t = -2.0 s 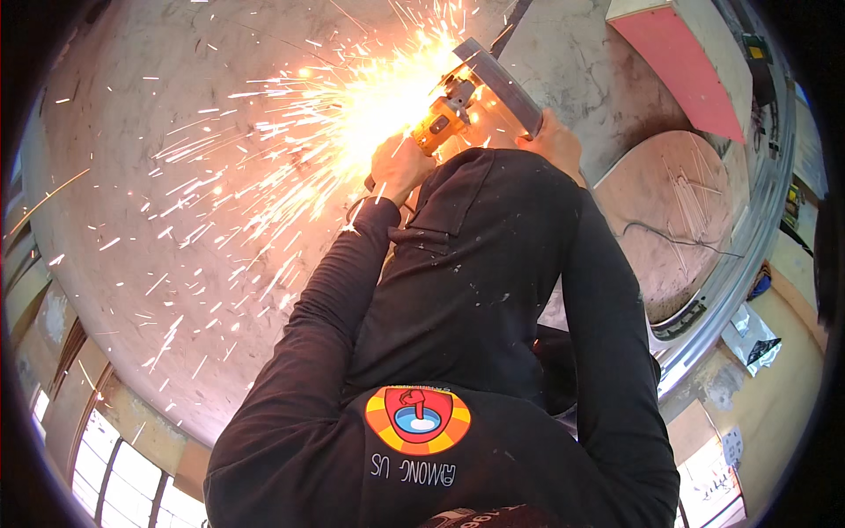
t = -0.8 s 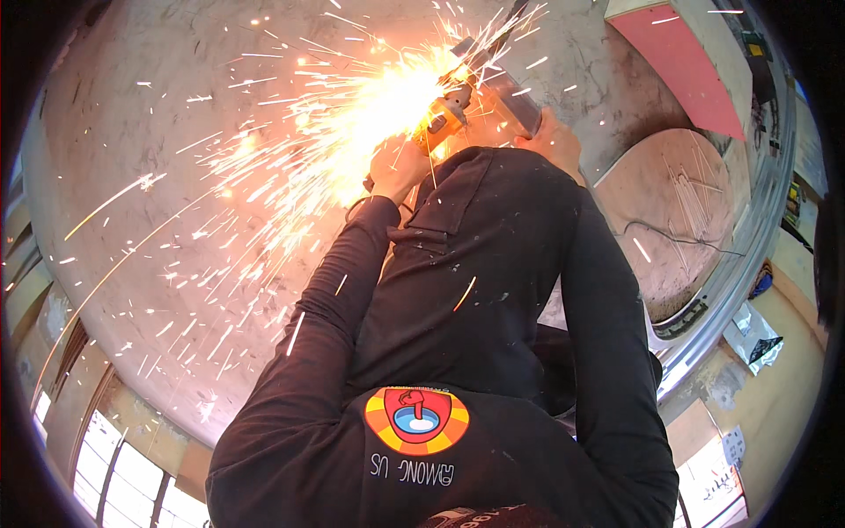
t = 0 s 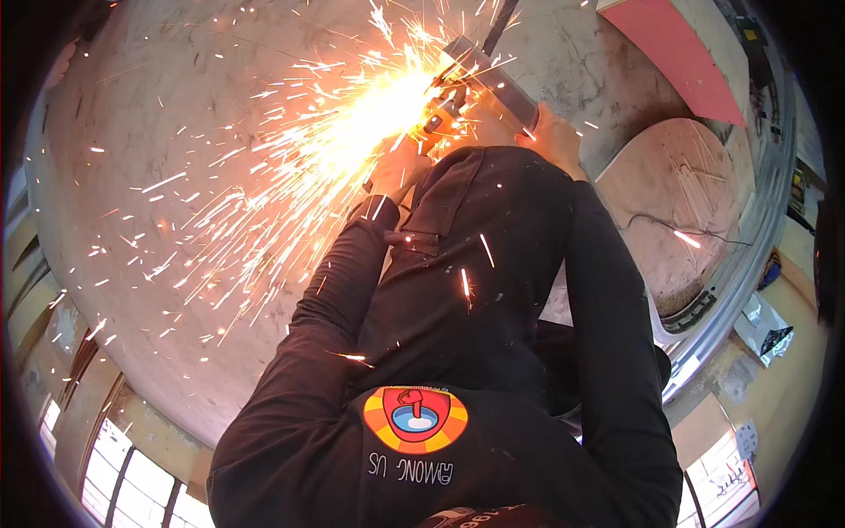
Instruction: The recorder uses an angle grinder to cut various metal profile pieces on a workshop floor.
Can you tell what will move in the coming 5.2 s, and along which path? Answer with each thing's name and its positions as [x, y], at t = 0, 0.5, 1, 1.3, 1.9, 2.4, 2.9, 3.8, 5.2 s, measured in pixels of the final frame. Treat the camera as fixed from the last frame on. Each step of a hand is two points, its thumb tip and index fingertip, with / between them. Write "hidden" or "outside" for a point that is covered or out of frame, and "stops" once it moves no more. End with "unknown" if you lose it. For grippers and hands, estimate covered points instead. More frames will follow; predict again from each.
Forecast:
yellow angle grinder: [437, 123] [431, 122] [424, 125] [425, 124] [430, 120] [429, 122] [383, 135] [530, 15] [716, 147]
long curved metal profile: [503, 91] [498, 91] [494, 90] [496, 90] [500, 88] [502, 95] [498, 92] [483, 111] [483, 111]
left hand: [426, 155]/[413, 141] [417, 153]/[404, 139] [424, 151]/[398, 140] [428, 151]/[400, 139] [430, 150]/[401, 135] [426, 150]/[400, 136] [390, 175]/[370, 161] [521, 60]/[500, 32] [674, 183]/[684, 139]
right hand: [517, 134]/[536, 118] [520, 133]/[534, 116] [521, 133]/[534, 116] [522, 133]/[535, 116] [519, 131]/[536, 111] [521, 133]/[536, 116] [518, 135]/[536, 117] [592, 135]/[575, 131] [720, 153]/[679, 147]

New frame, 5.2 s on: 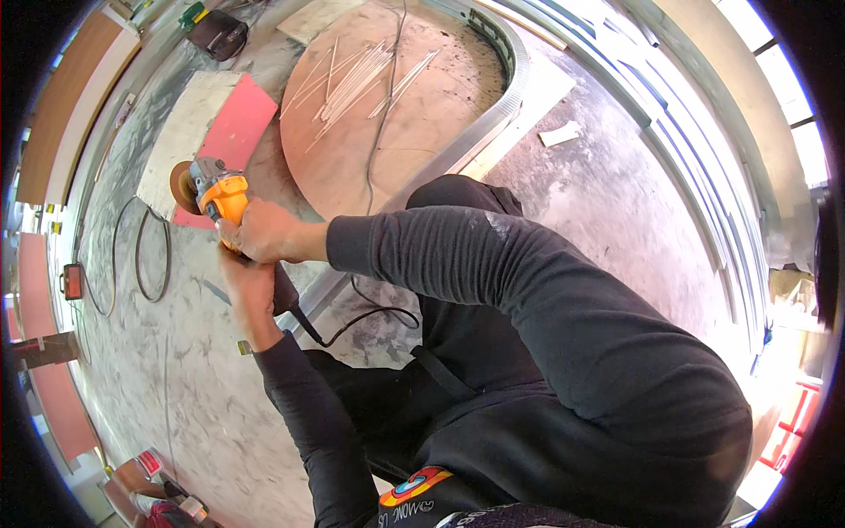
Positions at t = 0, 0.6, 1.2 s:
yellow angle grinder: [227, 205] [220, 223] [224, 232]
left hand: [274, 235]/[243, 224] [268, 243]/[236, 238] [270, 248]/[243, 246]
right hand: [220, 226]/[250, 231] [218, 245]/[245, 249] [222, 249]/[251, 252]

